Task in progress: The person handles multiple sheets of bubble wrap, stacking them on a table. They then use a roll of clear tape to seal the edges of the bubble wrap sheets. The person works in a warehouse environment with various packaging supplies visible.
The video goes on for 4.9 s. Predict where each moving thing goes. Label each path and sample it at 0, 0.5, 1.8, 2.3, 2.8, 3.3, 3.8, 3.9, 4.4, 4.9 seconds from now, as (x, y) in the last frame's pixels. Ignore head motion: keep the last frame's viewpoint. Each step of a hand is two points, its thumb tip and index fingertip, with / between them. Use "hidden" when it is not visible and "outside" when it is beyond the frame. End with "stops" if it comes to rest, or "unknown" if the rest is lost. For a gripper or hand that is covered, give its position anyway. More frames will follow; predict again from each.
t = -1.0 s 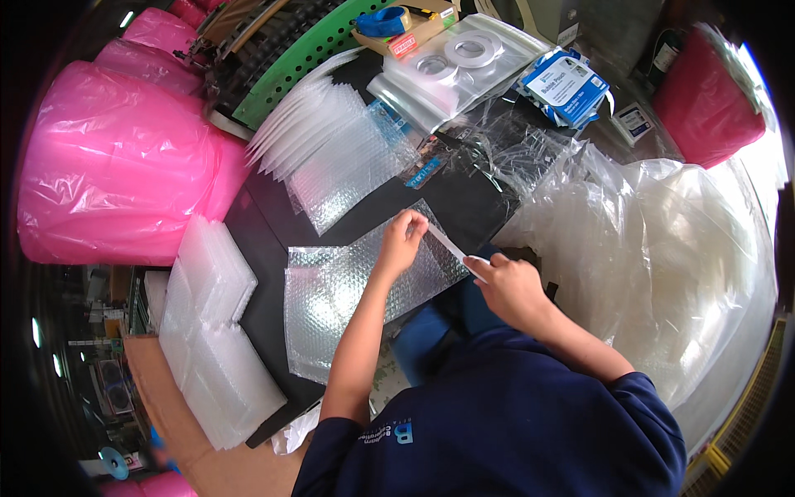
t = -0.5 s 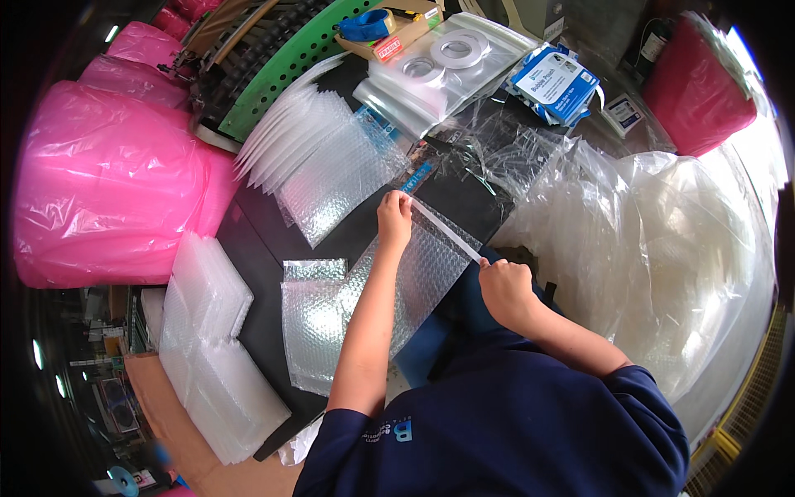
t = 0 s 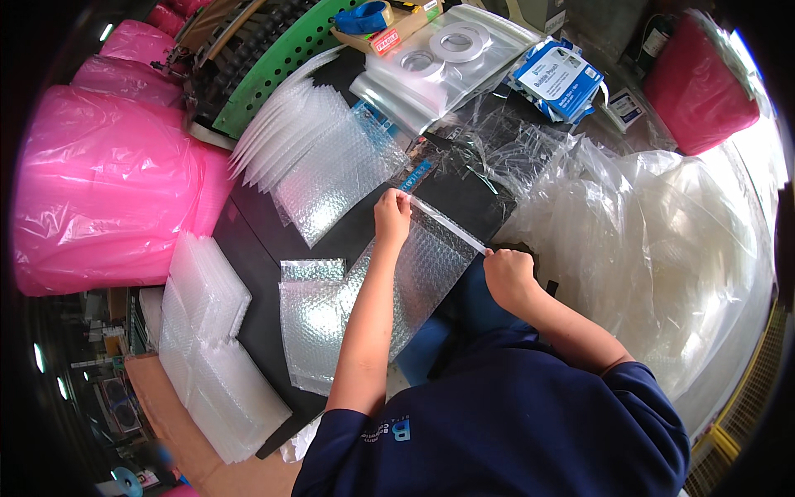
white tape roll: hidden hidden (502, 185) (501, 185) (497, 185) (485, 191) (435, 219) (447, 239) (542, 408) (502, 280)
clear bubble wrap pouch: (410, 276) (409, 276) (394, 267) (406, 269) (403, 266) (274, 319) (299, 322) stops
clear bubble wrap pouch: (338, 181) (338, 181) (338, 181) (338, 181) (338, 181) (338, 181) (333, 171) (328, 169) (405, 240) (410, 248)
left hand: (407, 196)/(404, 199) (407, 196)/(399, 196) (448, 209)/(437, 206) (463, 275)/(432, 212) (448, 264)/(432, 210) (321, 282)/(310, 258) (349, 201)/(341, 176) (341, 201)/(338, 178) (412, 262)/(428, 233) (431, 259)/(453, 268)
right hand: (493, 265)/(498, 272) (490, 260)/(498, 269) (456, 200)/(456, 200) (454, 195)/(454, 193) (458, 175)/(449, 177) (491, 175)/(474, 154) (468, 234)/(444, 201) (459, 314)/(416, 273) (472, 456)/(415, 461) (532, 285)/(504, 264)

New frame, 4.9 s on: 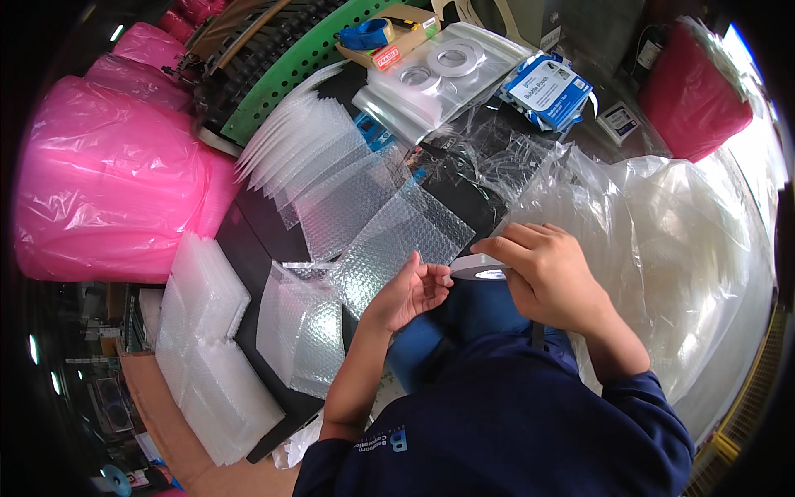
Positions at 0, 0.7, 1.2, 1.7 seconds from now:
left hand: (422, 260)/(444, 269) (410, 223)/(406, 220) (401, 186)/(402, 180) (404, 186)/(403, 179)
right hand: (513, 273)/(484, 252) (500, 273)/(476, 252) (491, 266)/(482, 248) (491, 266)/(482, 249)

